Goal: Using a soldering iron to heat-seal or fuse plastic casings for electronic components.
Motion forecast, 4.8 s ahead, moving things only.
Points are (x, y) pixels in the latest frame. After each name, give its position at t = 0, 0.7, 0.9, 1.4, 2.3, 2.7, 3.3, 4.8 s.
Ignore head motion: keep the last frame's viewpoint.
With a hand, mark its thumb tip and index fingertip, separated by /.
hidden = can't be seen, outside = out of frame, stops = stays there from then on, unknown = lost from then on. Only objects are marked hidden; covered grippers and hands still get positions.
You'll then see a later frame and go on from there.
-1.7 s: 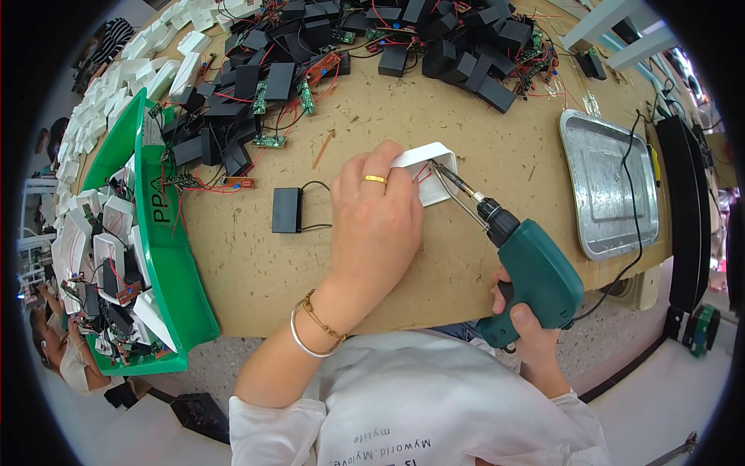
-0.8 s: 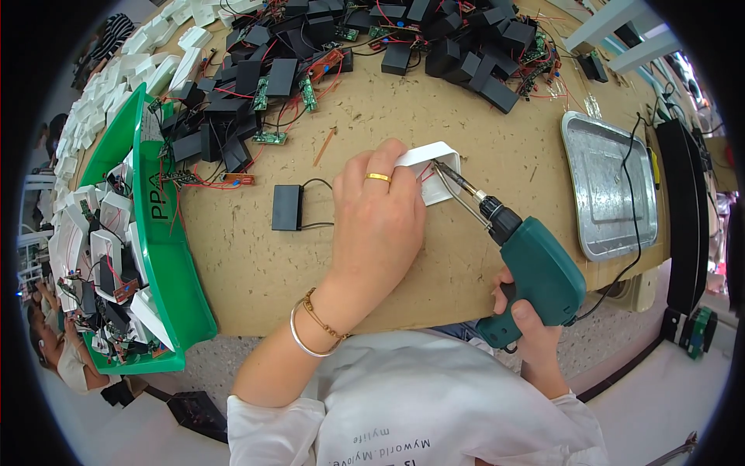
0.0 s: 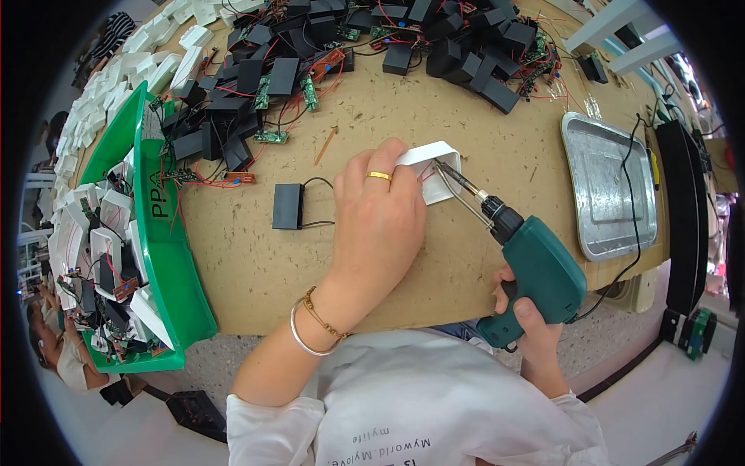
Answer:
green soldering gun: (540, 267) (558, 288) (559, 284) (563, 267) (554, 265) (553, 264) (563, 271) (564, 264)
white plastic casing: (431, 174) (430, 174) (431, 171) (305, 115) (126, 127) stops
black module with wired circuit board: (287, 206) (287, 207) (291, 203) (293, 276) hidden hidden hidden hidden
white plastic casing: (186, 68) (186, 68) (186, 68) (186, 68) (218, 54) (230, 20) (411, 188) (413, 189)
left hand: (411, 189)/(408, 182) (411, 190)/(407, 182) (423, 196)/(413, 178) (306, 179)/(239, 107) (216, 81)/(203, 73) (248, 3)/(228, 3) (371, 181)/(334, 163) (305, 210)/(295, 206)
right hand: (520, 303)/(506, 271) (537, 322)/(515, 282) (537, 321)/(517, 275) (545, 302)/(526, 265) (542, 296)/(524, 256) (541, 301)/(518, 261) (548, 305)/(525, 264) (552, 295)/(528, 258)

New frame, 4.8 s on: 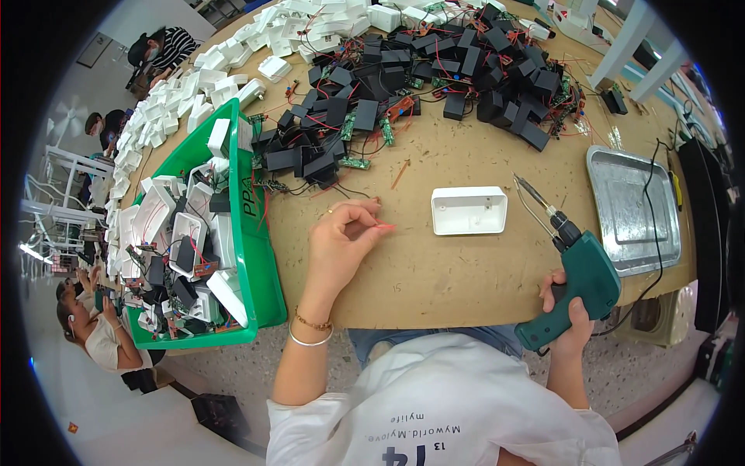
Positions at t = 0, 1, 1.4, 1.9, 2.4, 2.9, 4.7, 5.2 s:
green soldering gun: (588, 274) (587, 274) (594, 286) (576, 317) (571, 314) (566, 318) (565, 304) (564, 303)
white plastic casing: (469, 211) (469, 211) (474, 208) (480, 209) (485, 209) stops
black module with wired circuit board: (320, 169) (338, 182) (375, 270) (377, 276) (382, 271) stops
left hand: (380, 225)/(372, 221) (334, 215)/(338, 206) (463, 223)/(460, 217) (466, 227)/(461, 225) (468, 227)/(465, 224) stops
right hand: (578, 300)/(560, 272) (576, 301)/(559, 270) (581, 316)/(561, 283) (557, 345)/(542, 307) (549, 343)/(538, 305) (539, 346)/(538, 308) (538, 329)/(536, 307) (539, 328)/(534, 307)

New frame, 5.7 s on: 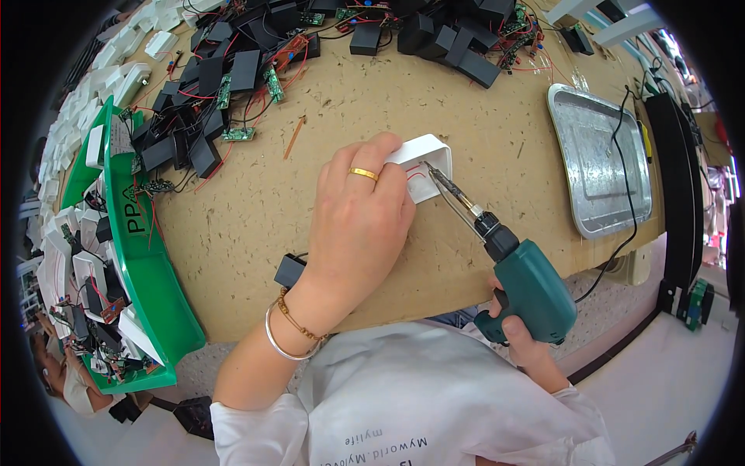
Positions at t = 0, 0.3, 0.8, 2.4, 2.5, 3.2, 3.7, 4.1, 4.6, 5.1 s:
green soldering gun: (533, 288) (526, 286) (525, 287) (551, 297) (551, 297) (532, 290) (526, 286) stops
left hand: (394, 192)/(392, 187) (401, 191)/(395, 185) (400, 193)/(394, 187) (409, 193)/(396, 191) (409, 192)/(395, 190) (401, 186)/(399, 174) stops
right hand: (498, 326)/(491, 281) (493, 318)/(492, 282) (488, 315)/(494, 281) (526, 336)/(504, 284) (526, 336)/(504, 284) (492, 317)/(495, 285) (488, 318)/(492, 275) (484, 315)/(494, 270) (483, 313)/(492, 274) (490, 313)/(492, 284)

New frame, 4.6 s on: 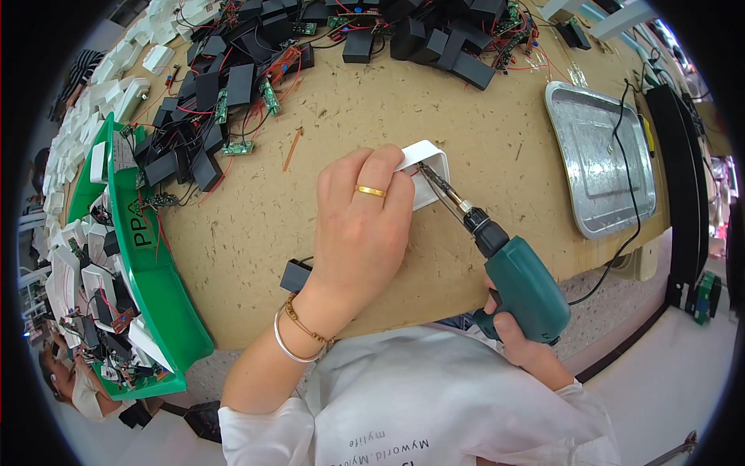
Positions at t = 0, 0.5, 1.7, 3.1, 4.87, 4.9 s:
green soldering gun: (526, 287) (529, 284) (549, 298) (538, 278) (551, 291) (551, 290)
white plastic casing: (420, 174) (421, 173) (413, 169) (70, 209) stops
white plastic casing: (132, 96) (132, 96) (132, 96) (144, 101) (383, 188) (383, 188)
black module with wired circuit board: hidden hidden hidden hidden (232, 342) (219, 365)
left hand: (399, 196)/(399, 181) (399, 194)/(398, 182) (405, 196)/(391, 176) (144, 98)/(136, 93) (130, 258)/(152, 249) (127, 256)/(149, 248)
right hand: (485, 317)/(494, 277) (492, 317)/(494, 287) (522, 335)/(504, 285) (509, 295)/(494, 265) (527, 323)/(509, 272) (528, 322)/(510, 271)

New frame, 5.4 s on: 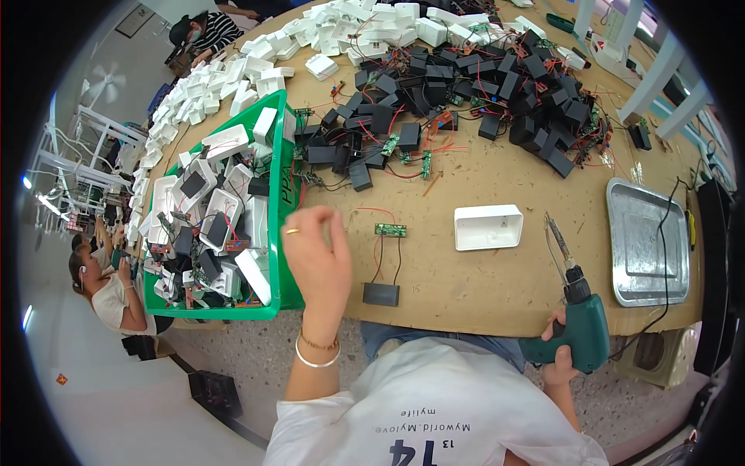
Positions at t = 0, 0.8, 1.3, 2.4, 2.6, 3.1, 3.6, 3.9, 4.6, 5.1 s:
green soldering gun: (585, 331) (582, 334) (579, 339) (574, 321) (580, 321) (580, 334) (578, 352) (567, 351) (558, 337) (558, 334)
black module with wired circuit board: (381, 295) (376, 253) (374, 223) (375, 264) (379, 261) (389, 254) (398, 246) stops
left hand: (339, 216)/(321, 207) (373, 198)/(361, 184) (395, 214)/(383, 198) (376, 211)/(372, 203) (359, 200)/(360, 179) (442, 231)/(441, 224) (485, 240)/(482, 236) stops
right hand: (562, 349)/(560, 312) (560, 354)/(556, 315) (557, 357)/(551, 318) (549, 340)/(549, 307) (556, 339)/(558, 301) (560, 354)/(551, 314) (553, 373)/(546, 334) (535, 367)/(541, 342) (527, 353)/(532, 343) (527, 350)/(535, 334)

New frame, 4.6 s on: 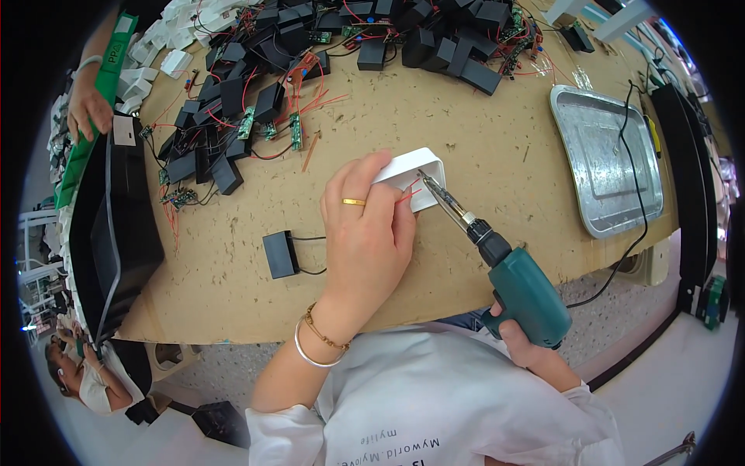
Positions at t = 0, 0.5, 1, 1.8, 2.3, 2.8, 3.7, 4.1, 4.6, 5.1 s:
green soldering gun: (527, 295) (526, 291) (527, 288) (531, 288) (532, 292) (512, 263) (505, 258) (507, 257) (510, 272) (518, 290)
right hand: (493, 325)/(495, 306) (492, 320)/(497, 295) (492, 315)/(498, 291) (501, 319)/(500, 285) (497, 317)/(502, 291) (488, 296)/(504, 263) (482, 288)/(508, 252) (486, 289)/(512, 255) (487, 303)/(506, 272) (488, 318)/(498, 282)

